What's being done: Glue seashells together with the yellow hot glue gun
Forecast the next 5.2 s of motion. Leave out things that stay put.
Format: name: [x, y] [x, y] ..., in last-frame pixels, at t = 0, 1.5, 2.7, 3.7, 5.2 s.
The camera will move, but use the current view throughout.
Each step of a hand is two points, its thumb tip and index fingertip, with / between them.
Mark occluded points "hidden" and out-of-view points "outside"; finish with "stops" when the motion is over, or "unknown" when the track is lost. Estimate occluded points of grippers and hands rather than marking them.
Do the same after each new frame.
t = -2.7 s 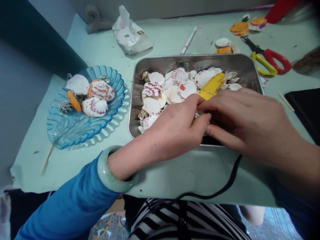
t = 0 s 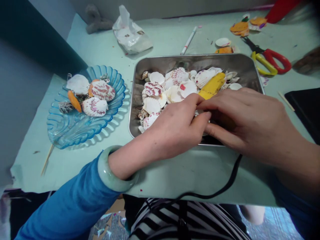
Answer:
small speckled seashell: [197, 114] [198, 114] [199, 116] hidden [207, 121]

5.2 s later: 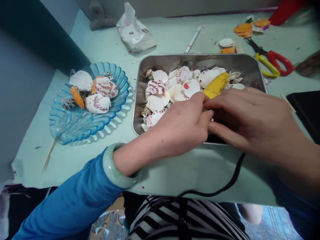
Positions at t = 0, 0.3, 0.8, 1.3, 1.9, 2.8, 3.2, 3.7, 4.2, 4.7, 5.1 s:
left hand: [212, 113]/[213, 116] [213, 112]/[214, 111] [209, 114]/[217, 110] [206, 114]/[216, 107] [214, 114]/[218, 110] [209, 116]/[217, 111] [212, 112]/[216, 113] stops

